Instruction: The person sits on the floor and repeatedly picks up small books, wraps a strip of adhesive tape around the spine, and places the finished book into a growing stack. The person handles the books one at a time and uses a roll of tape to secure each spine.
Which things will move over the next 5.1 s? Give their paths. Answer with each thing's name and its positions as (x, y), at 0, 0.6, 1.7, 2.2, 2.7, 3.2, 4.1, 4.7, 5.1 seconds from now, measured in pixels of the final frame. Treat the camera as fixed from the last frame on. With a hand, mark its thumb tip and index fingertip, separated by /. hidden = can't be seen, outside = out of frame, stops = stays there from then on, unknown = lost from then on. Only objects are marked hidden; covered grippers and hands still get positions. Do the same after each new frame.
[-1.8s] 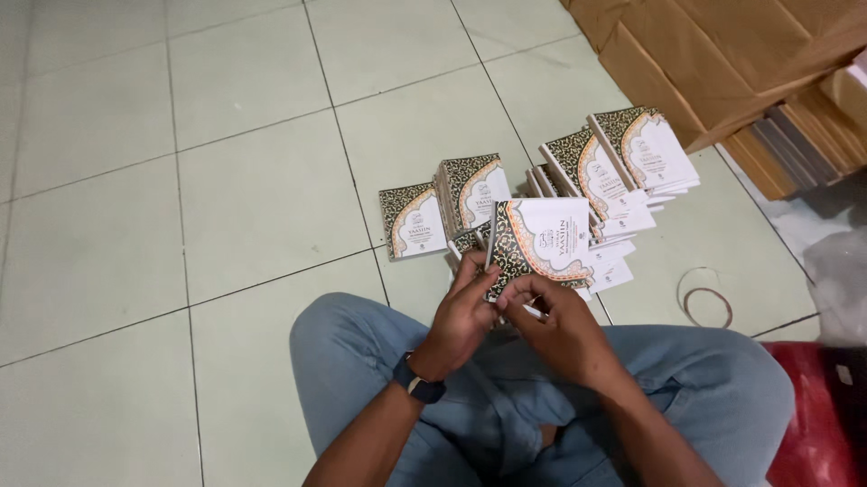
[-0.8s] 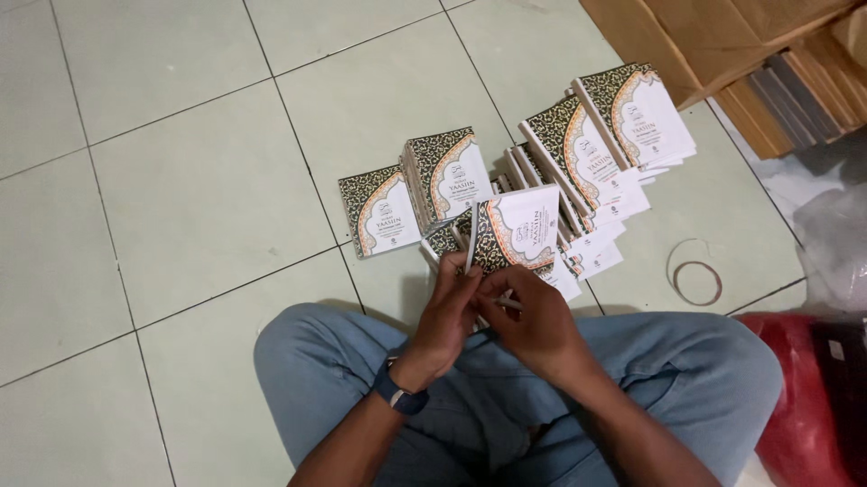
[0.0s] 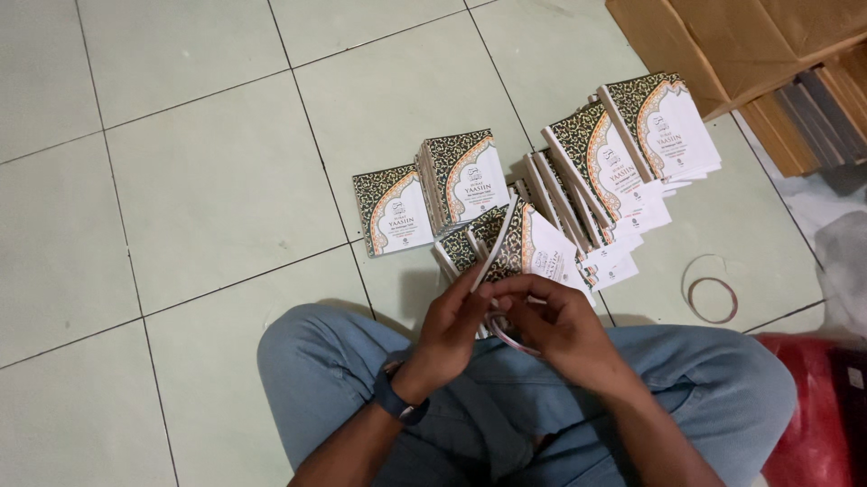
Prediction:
Yaasiin booklet with ornate green and white cover: (531, 257) (495, 249) (451, 244) (452, 238) (448, 237) (449, 237) (452, 238) (453, 241) (459, 229)
thin roll of white tape: (519, 333) (509, 344) (499, 352) (505, 359) (506, 363) (505, 366) (491, 337) (494, 341) (511, 328)
left hand: (485, 286)/(491, 255) (445, 281)/(446, 249) (388, 258)/(374, 219) (387, 265)/(376, 228) (379, 269)/(366, 230) (380, 267)/(364, 227) (411, 270)/(380, 226) (367, 250)/(376, 220) (467, 273)/(453, 238)
right hand: (502, 307)/(484, 292) (492, 312)/(485, 278) (479, 318)/(470, 342) (472, 310)/(477, 327) (475, 305)/(483, 307) (473, 303)/(482, 308) (461, 298)/(478, 310) (468, 302)/(474, 309) (486, 294)/(481, 300)

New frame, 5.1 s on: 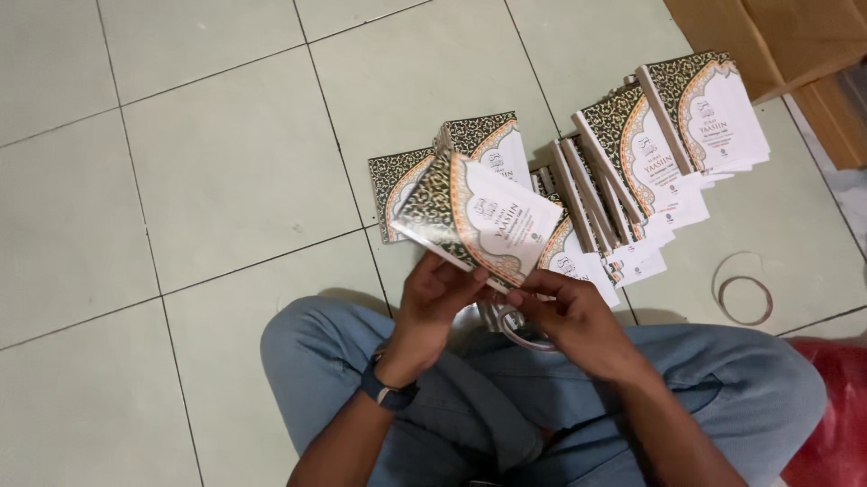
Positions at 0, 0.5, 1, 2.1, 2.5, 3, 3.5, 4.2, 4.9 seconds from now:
Yaasiin booklet with ornate green and white cover: (480, 219) (473, 213) (466, 225) (524, 258) (529, 261) stops
Yaasiin booklet with ornate green and white cover: (398, 184) (398, 184) (398, 184) (398, 184) (398, 184) (398, 184) (398, 184) (409, 192) (349, 137)
thin roll of white tape: (531, 327) (533, 332) (531, 324) (632, 270) (589, 285) (564, 303) (559, 298) (603, 277) (591, 291)
left hand: (486, 268)/(473, 230) (482, 270)/(464, 225) (504, 287)/(447, 227) (535, 323)/(511, 262) (516, 292)/(485, 306) (536, 291)/(513, 235) (516, 281)/(512, 272) (402, 159)/(359, 134) (329, 162)/(323, 152)
right hand: (506, 290)/(500, 297) (512, 295)/(502, 297) (514, 301)/(502, 296) (627, 244)/(622, 229) (600, 281)/(588, 239) (537, 303)/(529, 261) (538, 295)/(541, 284) (584, 268)/(585, 266) (567, 272)/(570, 275)

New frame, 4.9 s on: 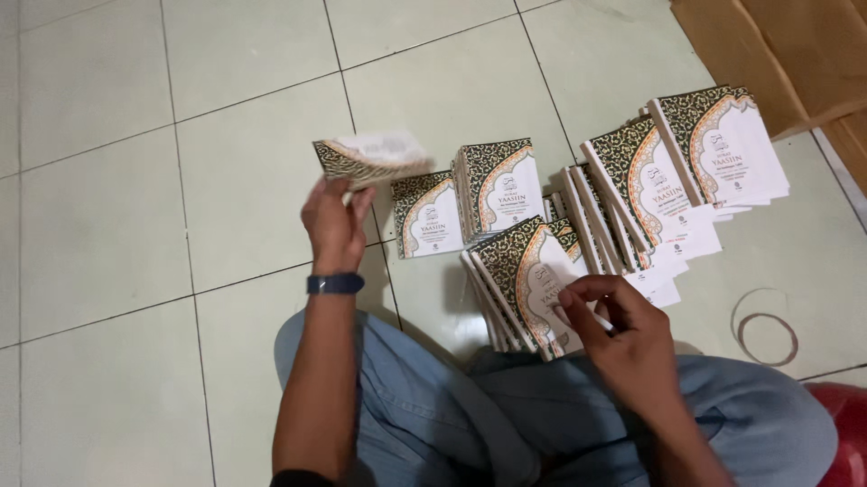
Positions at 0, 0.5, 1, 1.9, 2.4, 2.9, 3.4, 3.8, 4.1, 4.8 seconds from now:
Yaasiin booklet with ornate green and white cover: (371, 160) (507, 222) (557, 273) (567, 278) (560, 266) (515, 231) (477, 215) (490, 217) stops
thin roll of white tape: (591, 318) (553, 360) (546, 344) (537, 334) (539, 346) (527, 357) (526, 350) (526, 355) (525, 356) (519, 340)
left hand: (350, 182)/(346, 173) (479, 255)/(478, 257) (515, 287)/(509, 301) (514, 292)/(529, 289) (531, 306)/(541, 261) (470, 249)/(479, 227) (420, 226)/(439, 203) (424, 228)/(442, 208) (423, 228)/(440, 207) (417, 220)/(435, 195)
right hand: (567, 298)/(570, 301) (542, 340)/(544, 341) (522, 337)/(520, 340) (502, 324)/(527, 328) (539, 309)/(530, 314) (518, 313)/(507, 309) (515, 308)/(502, 320) (514, 307)/(513, 305) stops

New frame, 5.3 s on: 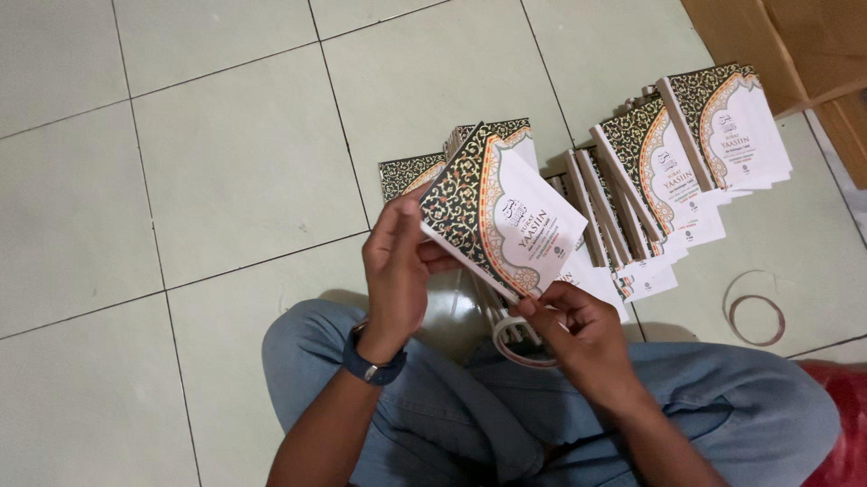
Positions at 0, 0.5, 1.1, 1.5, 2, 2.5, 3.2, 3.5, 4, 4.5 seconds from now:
Yaasiin booklet with ornate green and white cover: (504, 216) (521, 218) (518, 211) (518, 212) (575, 279) stops
Yaasiin booklet with ornate green and white cover: (408, 180) (408, 180) (408, 180) (408, 180) (408, 180) (420, 196) (395, 167) (462, 215) (592, 283) (598, 284)
thin roll of white tape: (528, 341) (567, 335) (585, 315) (618, 301) (660, 284) (631, 287) (591, 312) (583, 322) (548, 345) (554, 351)
left hand: (411, 209)/(430, 185) (547, 285)/(523, 241) (551, 282)/(519, 231) (545, 282)/(522, 238) (544, 329)/(528, 311) (412, 196)/(377, 188) (363, 188)/(343, 179) (410, 236)/(392, 228) (504, 283)/(512, 265) (528, 291)/(517, 285)
right hand: (525, 308)/(529, 309) (555, 299)/(550, 294) (560, 294)/(549, 281) (571, 296)/(557, 284) (663, 258)/(665, 247) (635, 266)/(632, 252) (583, 290)/(583, 283) (575, 297)/(586, 251) (536, 331)/(532, 325) (530, 328)/(540, 296)

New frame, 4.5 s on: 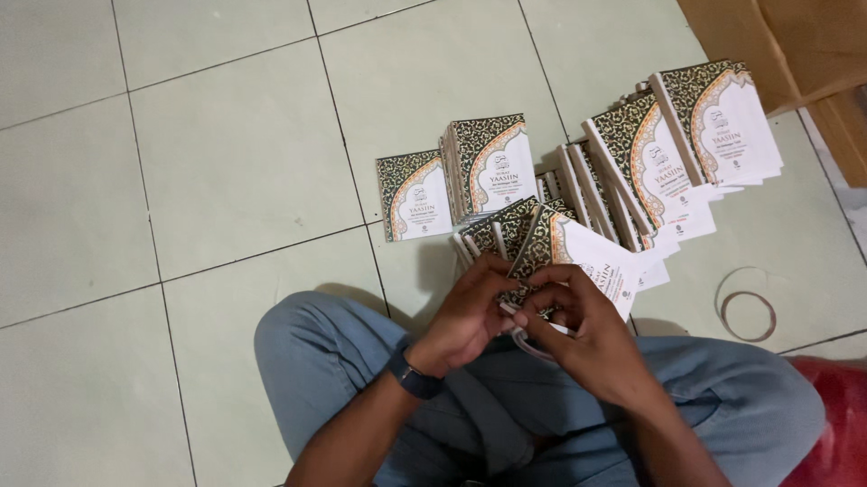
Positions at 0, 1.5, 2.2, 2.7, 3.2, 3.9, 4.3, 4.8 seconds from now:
Yaasiin booklet with ornate green and white cover: (576, 264) (581, 261) (557, 229) (471, 208) (479, 212) (490, 212) stops
thin roll of white tape: (542, 340) (546, 338) (543, 358) (541, 354) (544, 348) (547, 359) (530, 347) (525, 336)
left hand: (518, 282)/(508, 276) (521, 291)/(530, 283) (491, 286)/(498, 247) (417, 253)/(417, 219) (407, 255)/(411, 219) (408, 254)/(413, 219) (381, 236)/(404, 210) (366, 229)/(400, 197)
right hand: (518, 317)/(529, 285) (528, 310)/(536, 293) (532, 322)/(517, 289) (528, 309)/(517, 314) (518, 300)/(517, 306) (518, 303)/(519, 297) (509, 302)/(513, 303) (514, 308)/(517, 314)

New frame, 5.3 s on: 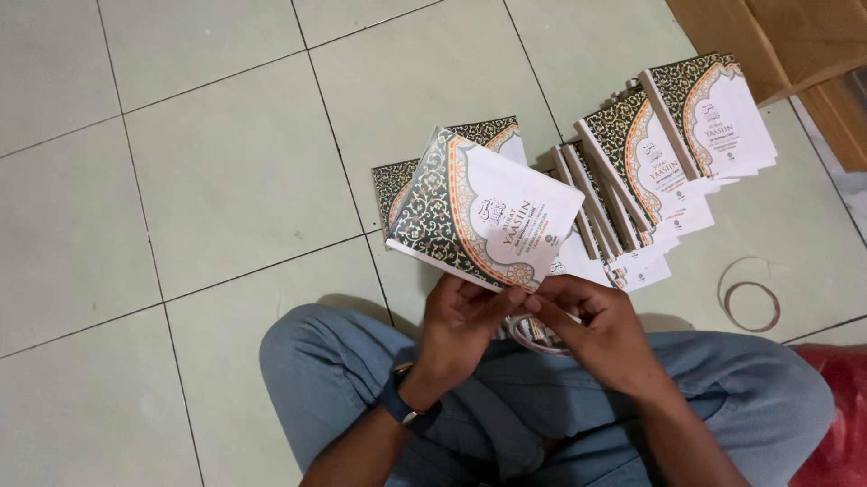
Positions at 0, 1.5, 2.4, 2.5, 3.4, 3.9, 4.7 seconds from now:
Yaasiin booklet with ornate green and white cover: (485, 212) (476, 223) (541, 250) (541, 249) (525, 268) (546, 260) (546, 260)
thin roll of white tape: (542, 333) hidden (625, 238) (625, 238) (655, 260) (594, 289) (574, 310)
left hand: (523, 292)/(501, 260) (523, 289)/(480, 234) (556, 334)/(539, 293) (541, 323)/(530, 294) (480, 258)/(483, 255) (544, 269)/(525, 223) (537, 298)/(536, 278)
right hand: (529, 300)/(523, 301) (528, 296)/(526, 290) (577, 262)/(620, 210) (576, 264)/(619, 208) (640, 246)/(702, 206) (578, 301)/(592, 241) (540, 317)/(545, 294)

